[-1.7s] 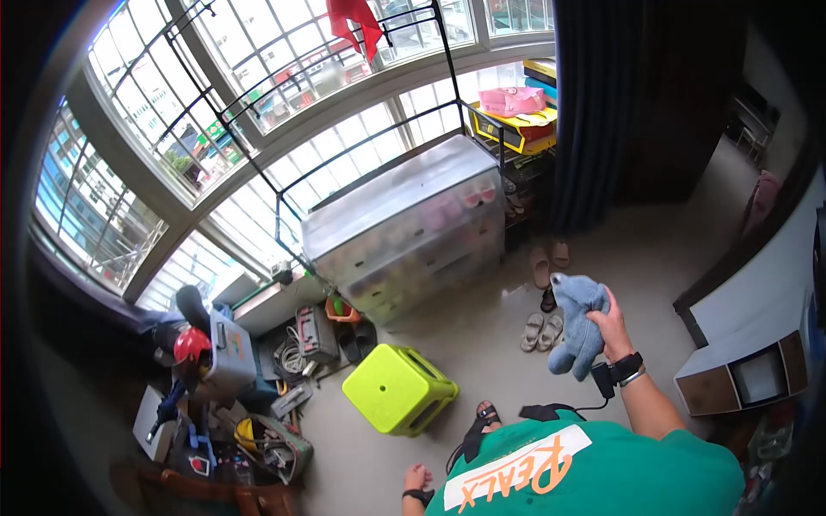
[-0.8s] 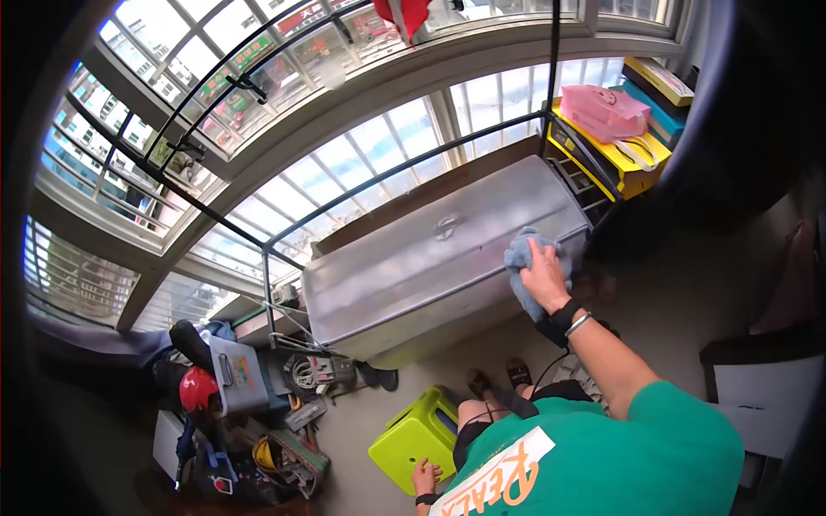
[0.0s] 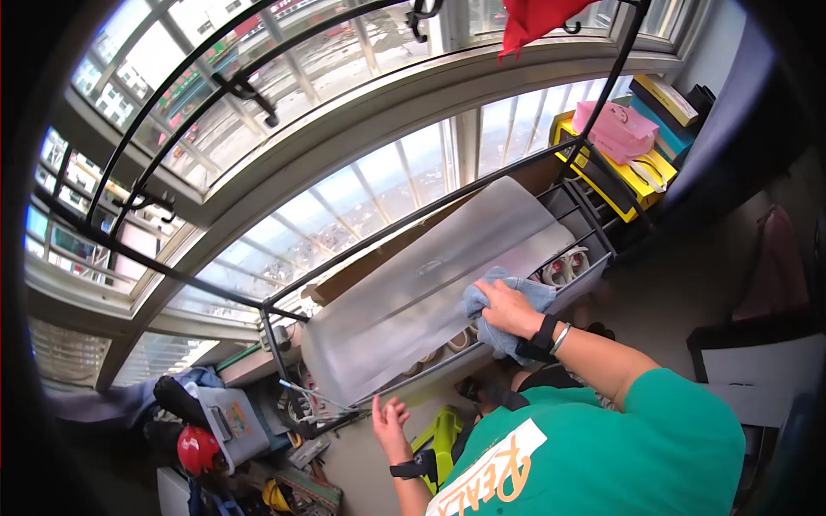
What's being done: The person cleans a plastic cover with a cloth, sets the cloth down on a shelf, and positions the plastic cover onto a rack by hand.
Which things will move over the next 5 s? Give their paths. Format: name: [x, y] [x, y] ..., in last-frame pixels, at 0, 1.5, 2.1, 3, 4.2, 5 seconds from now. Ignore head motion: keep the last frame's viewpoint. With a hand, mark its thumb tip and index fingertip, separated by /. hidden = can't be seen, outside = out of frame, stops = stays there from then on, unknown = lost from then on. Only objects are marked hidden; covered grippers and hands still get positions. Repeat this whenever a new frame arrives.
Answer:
blue cloth: [506, 310] [452, 262] [489, 219] [466, 278] [416, 285] [412, 242]
translucent plastic cover sheet: [432, 290] [452, 283] [460, 299] [466, 299] [471, 333] [433, 300]
left hand: [390, 405]/[382, 396] [421, 361]/[428, 360] [427, 376]/[436, 377] [416, 378]/[424, 379] [419, 397]/[426, 395] [396, 352]/[403, 344]
right hand: [489, 309]/[480, 284] [445, 286]/[417, 274] [470, 231]/[446, 214] [462, 318]/[436, 315] [471, 303]/[460, 249] [413, 261]/[384, 261]

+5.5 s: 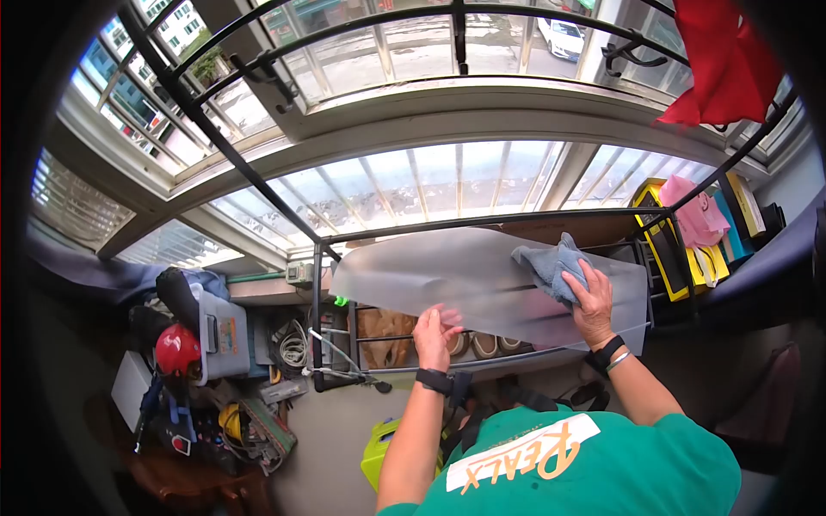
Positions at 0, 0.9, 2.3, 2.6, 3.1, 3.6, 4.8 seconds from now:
blue cloth: [552, 268] [488, 336] [679, 305] [592, 313] [549, 313] [573, 299] [551, 294]
translucent plastic cover sheet: [490, 286] [501, 381] [574, 322] [574, 307] [535, 298] [543, 300] [530, 297]
left hand: [435, 309]/[443, 305] [476, 441]/[478, 432] [514, 380]/[517, 373] [485, 397]/[484, 386] [426, 348]/[423, 346] [438, 360]/[441, 366] [492, 361]/[495, 368]
right hand: [580, 295]/[566, 274] [507, 354]/[485, 349] [684, 337]/[710, 309] [599, 338]/[613, 305] [558, 334]/[545, 309] [564, 314]/[550, 296] [545, 316]/[530, 304]

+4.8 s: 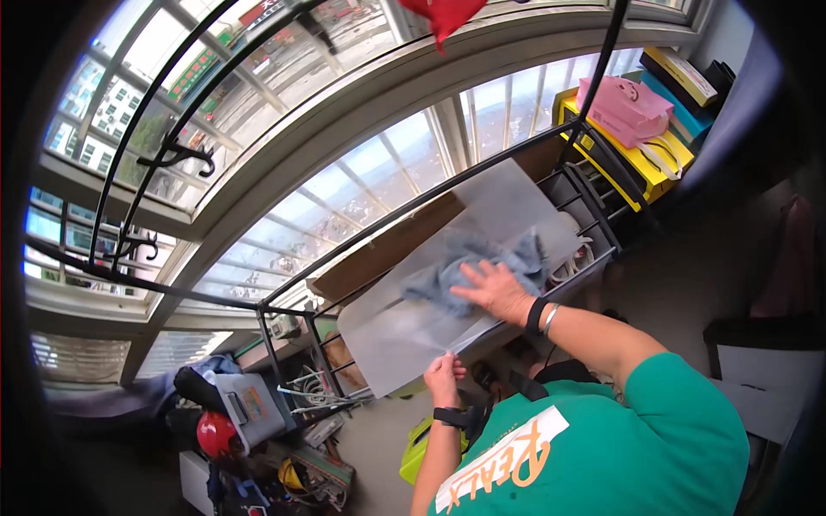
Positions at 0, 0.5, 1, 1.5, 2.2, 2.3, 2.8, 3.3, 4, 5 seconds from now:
blue cloth: [475, 268] [554, 207] [425, 304] [420, 210] [407, 235] [423, 209] [468, 236] [456, 267] [498, 267] [418, 325]
translucent plastic cover sheet: [458, 277] [460, 293] [476, 271] [458, 280] [456, 277] [456, 281] [440, 307] [397, 353] [430, 312] [416, 342]
left hand: [448, 351]/[456, 356] [460, 344]/[468, 350] [455, 337]/[465, 345] [454, 335]/[464, 343] [454, 336]/[462, 345] [454, 335]/[463, 344] [450, 342]/[461, 349] [419, 360]/[429, 365] [403, 368]/[418, 375] [408, 379]/[406, 370]
right hand: [479, 292]/[456, 287] [580, 232]/[564, 200] [411, 324]/[386, 329] [434, 211]/[416, 190] [412, 223]/[395, 221] [445, 194]/[426, 186] [505, 221]/[476, 203] [501, 257]/[477, 247] [551, 269]/[557, 228] [443, 309]/[424, 284]

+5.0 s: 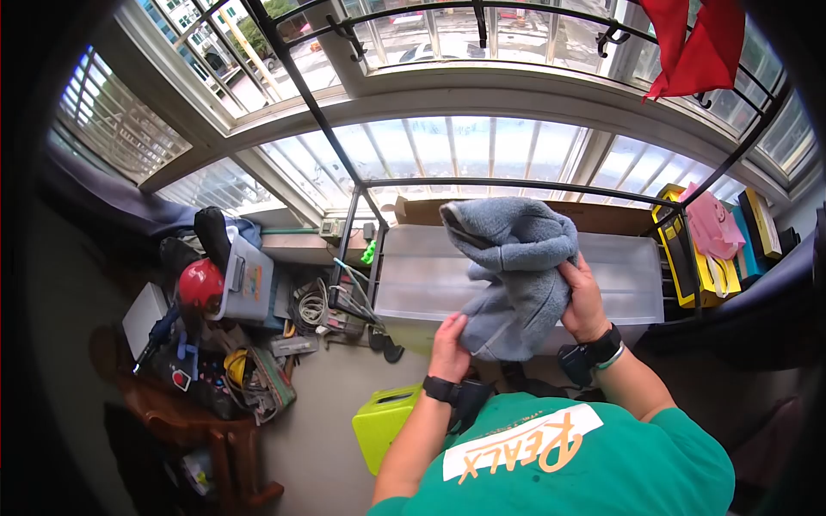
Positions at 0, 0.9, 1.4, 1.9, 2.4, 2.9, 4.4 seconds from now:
blue cloth: [516, 268] [428, 263] [437, 275] [379, 231] [417, 232] [366, 235] [435, 292]
translucent plastic cover sheet: [519, 275] [511, 282] [510, 273] [519, 268] [519, 274] [521, 274] [546, 268]
left hand: [465, 317]/[465, 309] [442, 297]/[429, 266] [460, 304]/[463, 297] [388, 246]/[390, 225] [436, 250]/[436, 248] [372, 247]/[373, 241] [423, 321]/[421, 299]
right hand: [561, 257]/[552, 234] [580, 300]/[581, 272] [590, 313]/[595, 288] [594, 311]/[597, 285] [593, 311]/[597, 285] [592, 311]/[597, 285] [647, 308]/[666, 296]

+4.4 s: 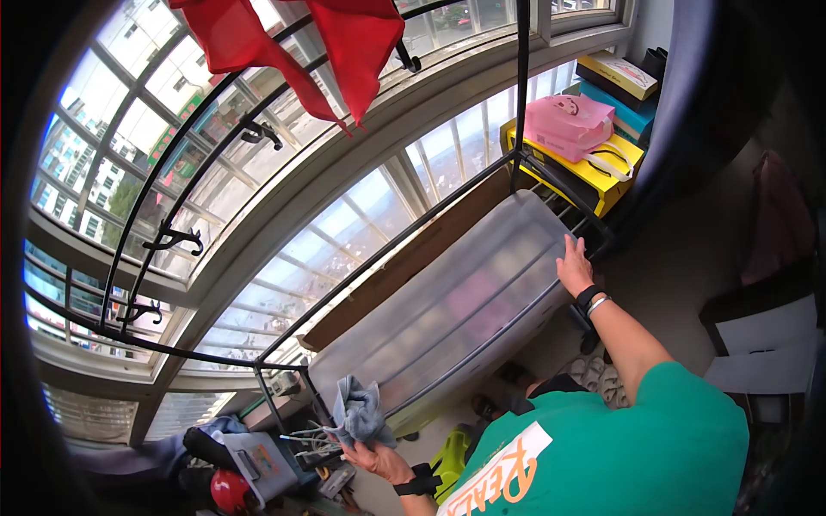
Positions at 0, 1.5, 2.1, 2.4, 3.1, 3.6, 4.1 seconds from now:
blue cloth: [359, 413] [419, 389] [443, 391] [485, 340] [523, 319] [521, 316] [501, 319]
translucent plastic cover sheet: [445, 303] [410, 342] [410, 342] [410, 342] [428, 324] [431, 315] [430, 339]
left hand: [369, 439]/[352, 427] [415, 414]/[398, 387] [438, 396]/[409, 372] [394, 407]/[381, 403] [378, 382]/[382, 386] [382, 385]/[391, 386] [399, 405]/[404, 404]
right hand: [560, 260]/[570, 234] [443, 369]/[423, 332] [441, 394]/[427, 370] [493, 323]/[486, 312] [544, 301]/[534, 292] [542, 300]/[532, 289] [511, 306]/[505, 291]

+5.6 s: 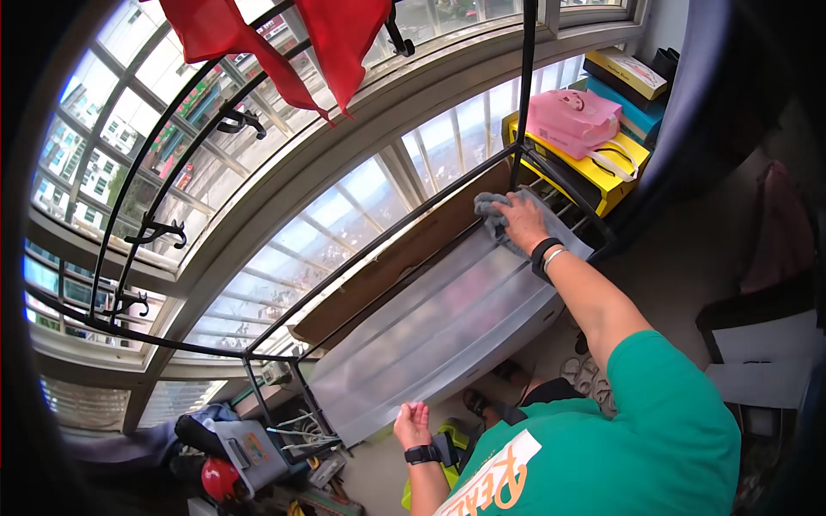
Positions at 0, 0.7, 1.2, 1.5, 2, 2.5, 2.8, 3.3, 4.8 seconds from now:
blue cloth: [503, 215] [549, 207] [466, 256] [357, 368] [364, 375] [463, 270] [425, 303] [397, 432] [420, 370]
translucent plastic cover sheet: [445, 322] [443, 324] [440, 339] [438, 336] [454, 336] [465, 351] [448, 348] [452, 350] [459, 357]
left hand: [401, 403]/[407, 404] [406, 410]/[411, 410] [390, 430]/[395, 428] [393, 432]/[394, 432] [408, 431]/[410, 431] [415, 435]/[418, 430] [388, 437]/[386, 429] [430, 453]/[426, 442] [391, 436]/[392, 425]
right hand: [510, 226]/[496, 204] [550, 195]/[558, 175] [479, 262]/[466, 236] [389, 376]/[357, 364] [372, 367]/[356, 367] [477, 268]/[458, 248] [438, 295]/[419, 274] [404, 439]/[386, 445] [429, 367]/[415, 349]

